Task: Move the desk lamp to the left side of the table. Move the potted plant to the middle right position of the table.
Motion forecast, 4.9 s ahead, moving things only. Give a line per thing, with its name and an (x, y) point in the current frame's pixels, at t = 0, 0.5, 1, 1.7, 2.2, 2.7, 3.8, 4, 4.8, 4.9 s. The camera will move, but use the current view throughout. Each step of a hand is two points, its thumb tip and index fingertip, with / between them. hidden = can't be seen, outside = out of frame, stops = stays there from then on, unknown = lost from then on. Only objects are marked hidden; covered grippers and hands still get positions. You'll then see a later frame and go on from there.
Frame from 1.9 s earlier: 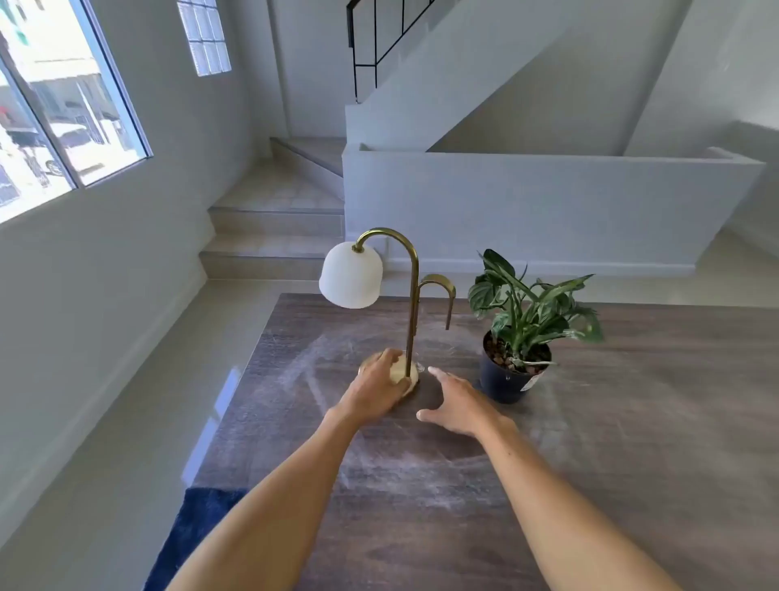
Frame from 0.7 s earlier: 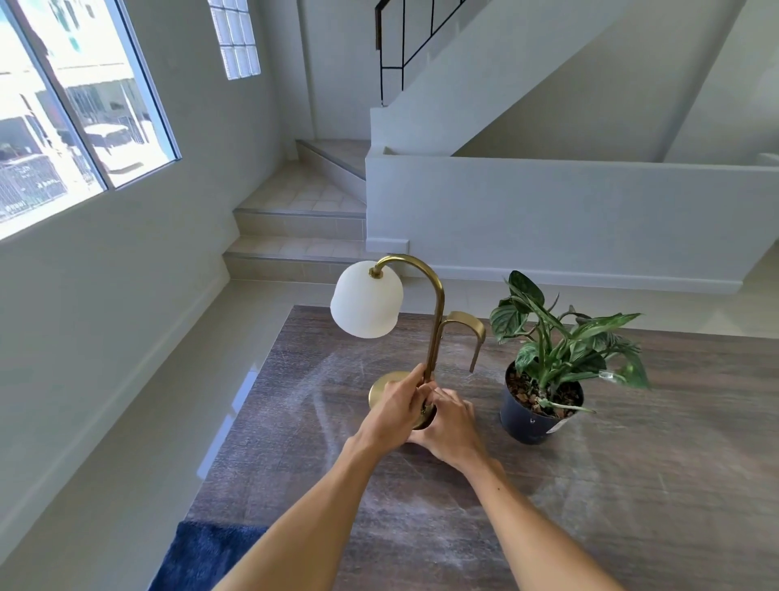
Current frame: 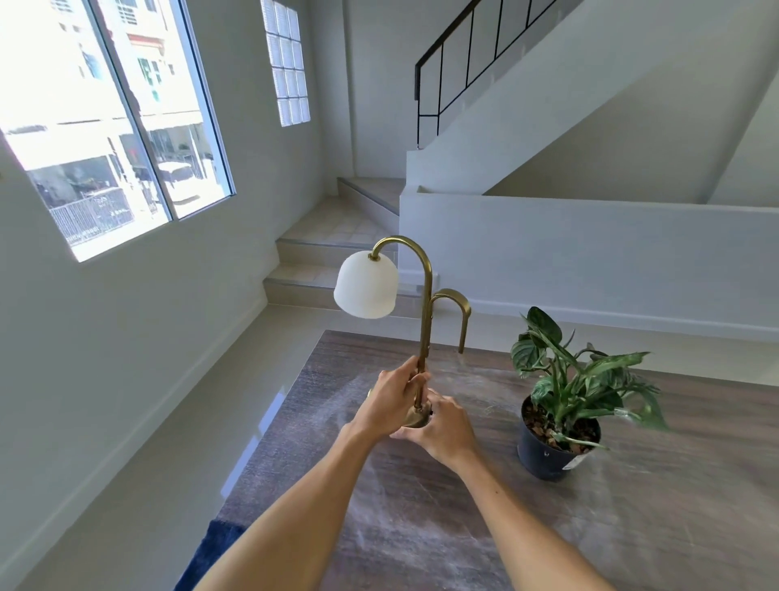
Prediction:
brass desk lamp with white shade: (426, 323) (388, 300) (374, 306) (350, 285) (354, 286) (361, 288) (363, 296) stops
left hand: (421, 374)/(427, 376) (386, 347)/(395, 346) (373, 346)/(374, 352) (355, 307)/(354, 315) (362, 306)/(362, 313) (363, 307)/(365, 312) (367, 361)/(360, 349) (379, 369)/(373, 353) (493, 463)/(478, 439) (512, 471)/(493, 444)
right hand: (387, 431)/(407, 401) (369, 389)/(401, 379) (362, 394)/(364, 398) (350, 364)/(355, 369) (357, 358)/(363, 361) (360, 356)/(367, 359) (388, 359)/(392, 355) (402, 371)/(406, 367) (533, 491)/(534, 482) (561, 497)/(560, 491)

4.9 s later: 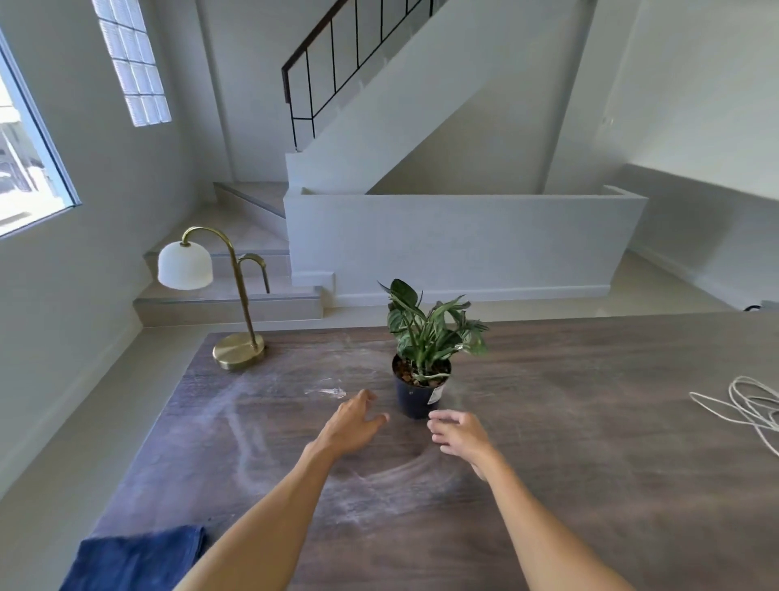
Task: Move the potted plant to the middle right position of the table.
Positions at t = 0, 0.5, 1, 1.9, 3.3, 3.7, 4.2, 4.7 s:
leafy plant in dark pot: (425, 353) (424, 353) (422, 350) (371, 316) (411, 295) stops
left hand: (388, 414)/(374, 398) (407, 400)/(397, 381) (411, 392)/(396, 366) (363, 355)/(349, 339) (399, 330)/(390, 307) (397, 332)/(388, 308) (393, 335)/(387, 318) (359, 351)/(348, 343)
right hand: (428, 425)/(428, 421) (459, 399)/(447, 384) (446, 381)/(443, 367) (392, 340)/(382, 327) (425, 318)/(422, 301) (424, 320)/(421, 304) (424, 325)/(425, 312) (405, 351)/(407, 339)

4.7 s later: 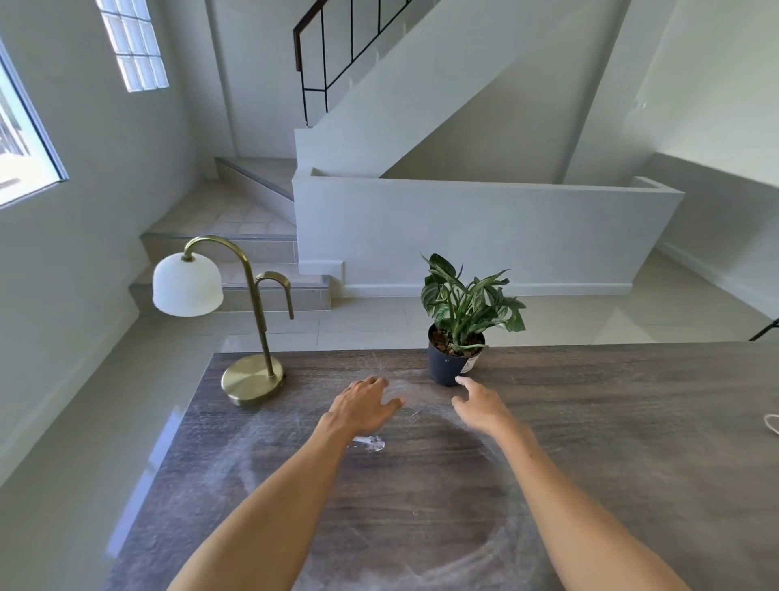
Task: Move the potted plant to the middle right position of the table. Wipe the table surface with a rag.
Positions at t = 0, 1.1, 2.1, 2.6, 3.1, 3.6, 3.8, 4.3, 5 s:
blue rag: outside outside outside outside outside outside outside (306, 471) (275, 569)
left hand: (402, 397)/(385, 380) outside/(230, 560) outside outside (263, 574)/(273, 569) (152, 559)/(149, 531) (155, 546)/(148, 507) (171, 511)/(166, 472) (137, 516)/(147, 482)
right hand: (457, 397)/(456, 377) (314, 587)/(323, 523) outside outside (370, 569)/(356, 550) outside/(299, 565) outside/(301, 536) (266, 467)/(298, 427) (229, 587)/(248, 518)

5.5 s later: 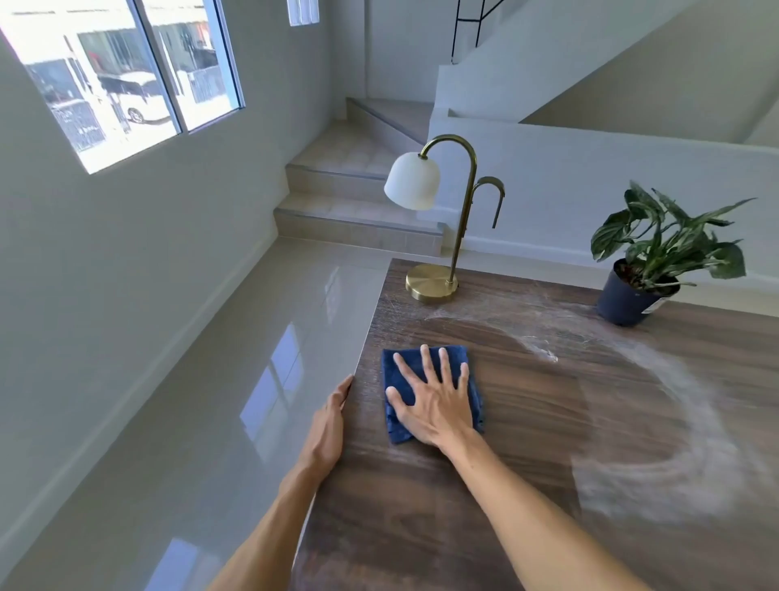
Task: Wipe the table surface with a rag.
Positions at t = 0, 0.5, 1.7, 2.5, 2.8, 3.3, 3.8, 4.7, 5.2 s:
blue rag: (430, 392) (510, 419) (446, 509) (592, 502) (525, 461) (643, 445) (745, 508) (640, 403) (755, 446)
left hand: (341, 386)/(356, 375) (340, 393)/(354, 378) (333, 403)/(350, 391) (389, 420)/(380, 385) (463, 421)/(451, 385) (474, 417)/(458, 380) (475, 421)/(458, 382) (506, 393)/(474, 360) (514, 394)/(481, 352)
right hand: (391, 389)/(399, 353) (472, 411)/(478, 376) (410, 522)/(401, 464) (544, 494)/(545, 445) (476, 456)/(479, 412) (596, 425)/(600, 394) (693, 485)/(682, 443) (595, 388)/(601, 359) (715, 428)/(710, 392)

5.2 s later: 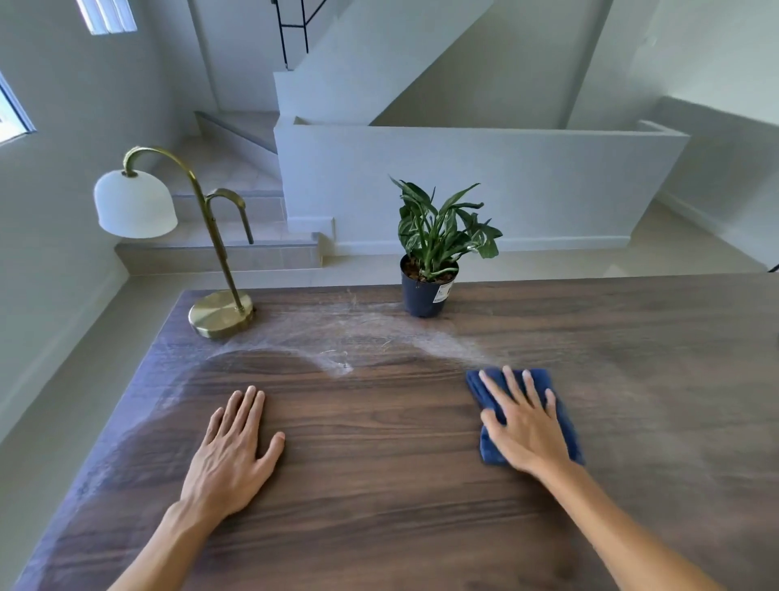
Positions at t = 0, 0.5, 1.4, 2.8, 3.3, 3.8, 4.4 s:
blue rag: (521, 414) (439, 474) (414, 401) (399, 435) (341, 308) (307, 388) (315, 311)
left hand: (277, 432)/(254, 386) (279, 434)/(258, 385) (254, 421)/(255, 377) (244, 413)/(246, 375) (248, 409)/(250, 369) stops
right hand: (488, 406)/(486, 370) (415, 494)/(384, 451) (387, 405)/(373, 374) (386, 450)/(369, 415) (331, 309)/(327, 289) (316, 387)/(291, 371) (302, 312)/(298, 291)

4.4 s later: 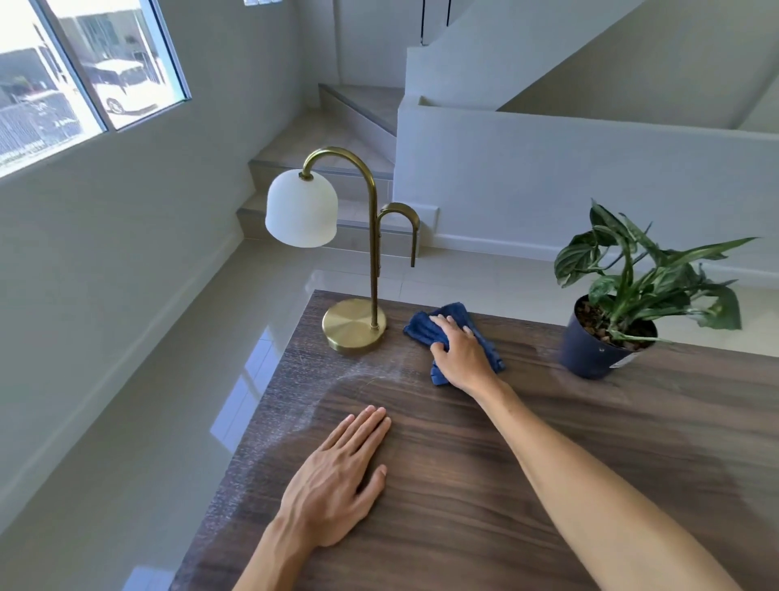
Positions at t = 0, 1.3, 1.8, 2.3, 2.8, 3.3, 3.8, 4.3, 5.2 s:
blue rag: (452, 342) (338, 408) (340, 427) (303, 418) (303, 438) (298, 367) (347, 419) (434, 347) (339, 550)
left hand: (385, 462)/(389, 410) (260, 441)/(254, 406) (254, 438)/(252, 404) (248, 439)/(238, 399) (238, 442)/(228, 404) (246, 434)/(230, 395) (245, 442)/(237, 407) (254, 438)/(246, 400) (217, 449)/(236, 433)
right hand: (439, 341)/(434, 314) (321, 415)/(312, 377) (349, 424)/(326, 393) (286, 440)/(269, 396) (256, 463)/(264, 403) (241, 382)/(265, 336) (320, 432)/(327, 379) (406, 341)/(412, 316) (312, 583)/(291, 524)

